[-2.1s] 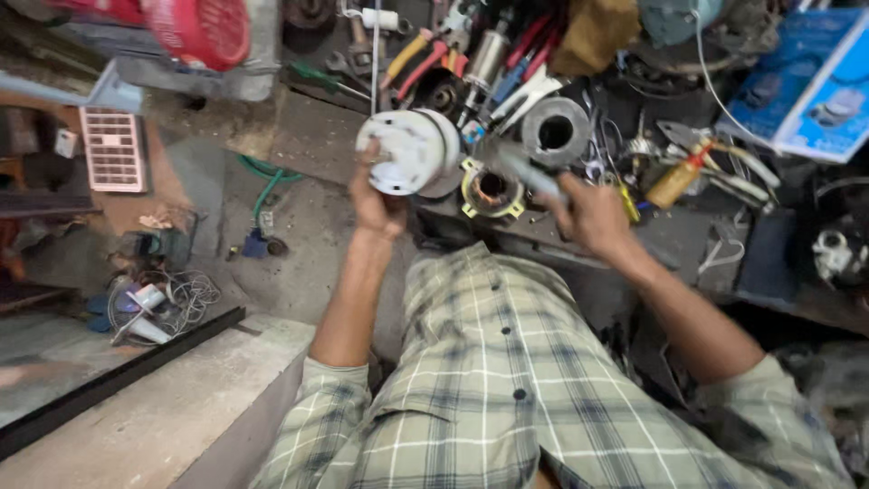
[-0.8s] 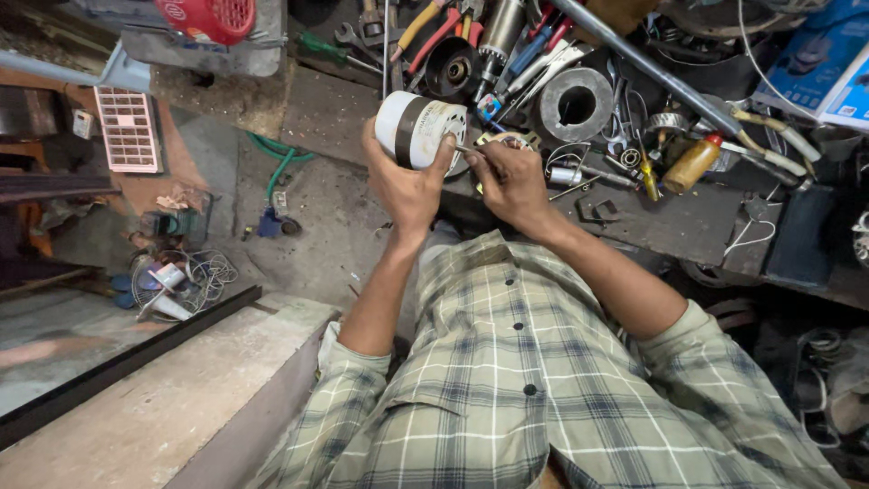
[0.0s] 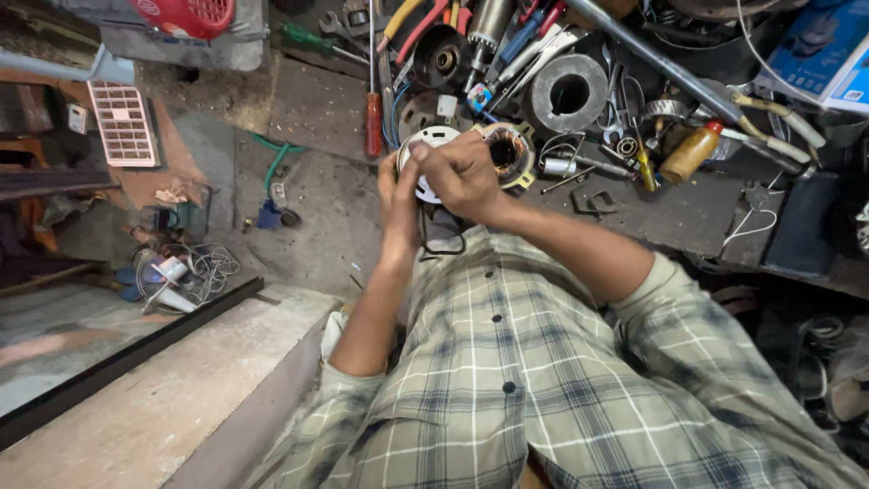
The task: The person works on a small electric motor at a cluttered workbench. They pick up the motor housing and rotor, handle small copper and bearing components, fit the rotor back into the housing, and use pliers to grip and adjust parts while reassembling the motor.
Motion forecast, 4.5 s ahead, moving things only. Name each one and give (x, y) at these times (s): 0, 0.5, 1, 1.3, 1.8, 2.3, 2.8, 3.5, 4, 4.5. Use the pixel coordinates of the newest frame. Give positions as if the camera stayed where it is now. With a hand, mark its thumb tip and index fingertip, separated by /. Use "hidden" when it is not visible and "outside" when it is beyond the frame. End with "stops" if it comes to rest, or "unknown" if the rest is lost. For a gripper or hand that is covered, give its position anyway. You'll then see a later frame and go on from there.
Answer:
white electric motor with dark band: (432, 160) (439, 174) (459, 181) (458, 184) (394, 171) (405, 153) (413, 134) (411, 137) (415, 143) (424, 148)
steel-handled hammer: (672, 71) (672, 71) (672, 71) (672, 71) (672, 71) (699, 105) (525, 193) (543, 243) (543, 157) (513, 167)
left hand: (415, 157)/(412, 145) (405, 159)/(432, 151) (403, 138)/(454, 133) (380, 160)/(427, 125) (351, 167)/(382, 146) (357, 148)/(392, 128) (371, 127)/(375, 95) (372, 129)/(378, 99) (396, 158)/(392, 98) (415, 167)/(402, 104)
right hand: (423, 154)/(436, 186) (469, 205)/(473, 158) (479, 250)/(475, 133) (459, 245)/(464, 118) (558, 64)/(565, 20) (601, 10)/(613, 1) (546, 204)/(538, 188) (532, 217)/(536, 198) (556, 195)/(552, 201) (542, 201)/(553, 198)

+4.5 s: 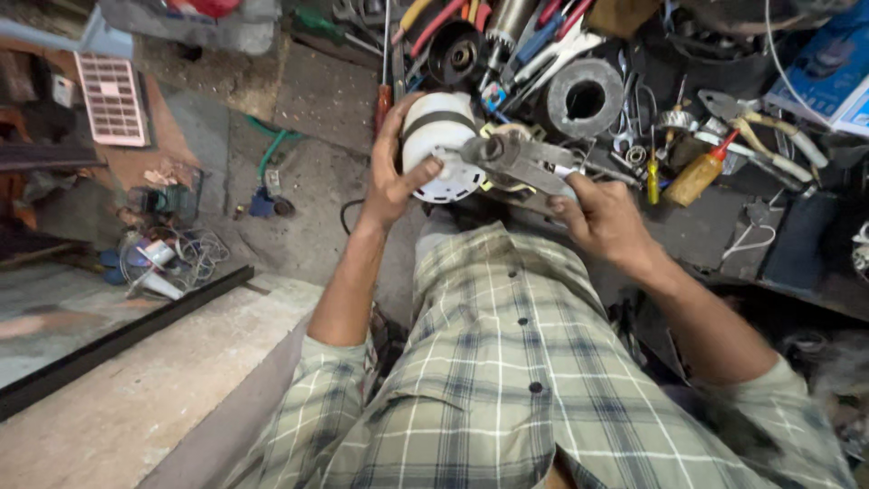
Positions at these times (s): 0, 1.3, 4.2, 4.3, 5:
white electric motor with dark band: (443, 145) (450, 169) (335, 164) (331, 163) (388, 159)
steel-handled hammer: (532, 170) (697, 97) stops
red-handled pliers: (570, 18) (570, 18) hidden (618, 71) (618, 215)
left hand: (434, 165)/(421, 100) (388, 136)/(446, 125) (344, 148)/(380, 138) (339, 144)/(379, 133) (378, 142)/(441, 130)
right hand: (555, 205)/(565, 202) (515, 175)/(513, 170) unknown

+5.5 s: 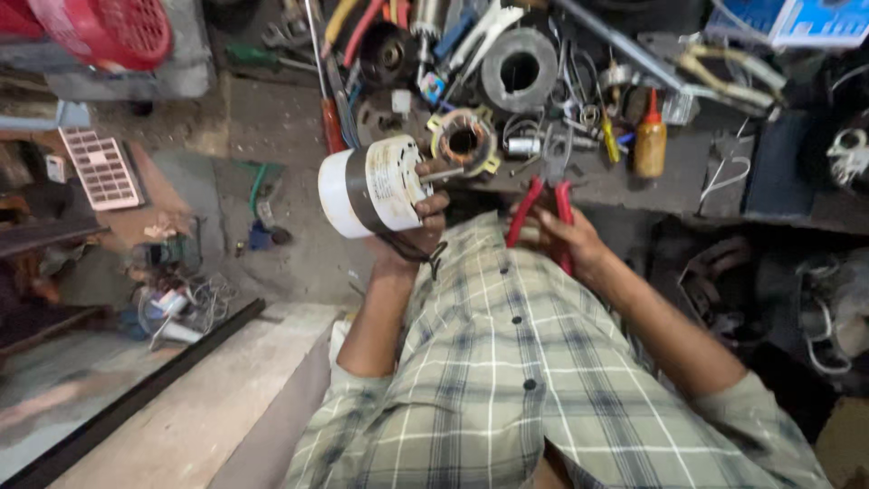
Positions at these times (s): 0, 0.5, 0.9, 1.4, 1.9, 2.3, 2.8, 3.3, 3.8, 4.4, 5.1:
white electric motor with dark band: (373, 187) (391, 186) (388, 176) (394, 180) (424, 215) (396, 202) (424, 231) (427, 232) (433, 232) (398, 192) (397, 186)
red-handled pliers: (550, 193) (592, 146) (556, 132) (553, 153) (584, 209) (567, 183) (577, 242) (577, 228) (572, 234) (618, 188) (605, 176)
left hand: (363, 181)/(408, 150) (373, 194)/(422, 155) (367, 193)/(425, 148) (371, 188)/(436, 149) (383, 183)/(436, 165) (394, 174)/(443, 164) (377, 181)/(420, 163) (383, 187)/(442, 167) (373, 191)/(438, 165) (331, 198)/(402, 151) (346, 195)/(398, 155)
right hand: (548, 210)/(527, 190) (604, 183)/(619, 165) (598, 173)/(607, 139) (600, 186)/(612, 155) (631, 234)/(656, 213) (614, 205)/(638, 184) (626, 256)/(626, 259) (627, 256)/(652, 233) (624, 257)/(646, 249) (604, 215)/(634, 191) (548, 179)/(565, 164)

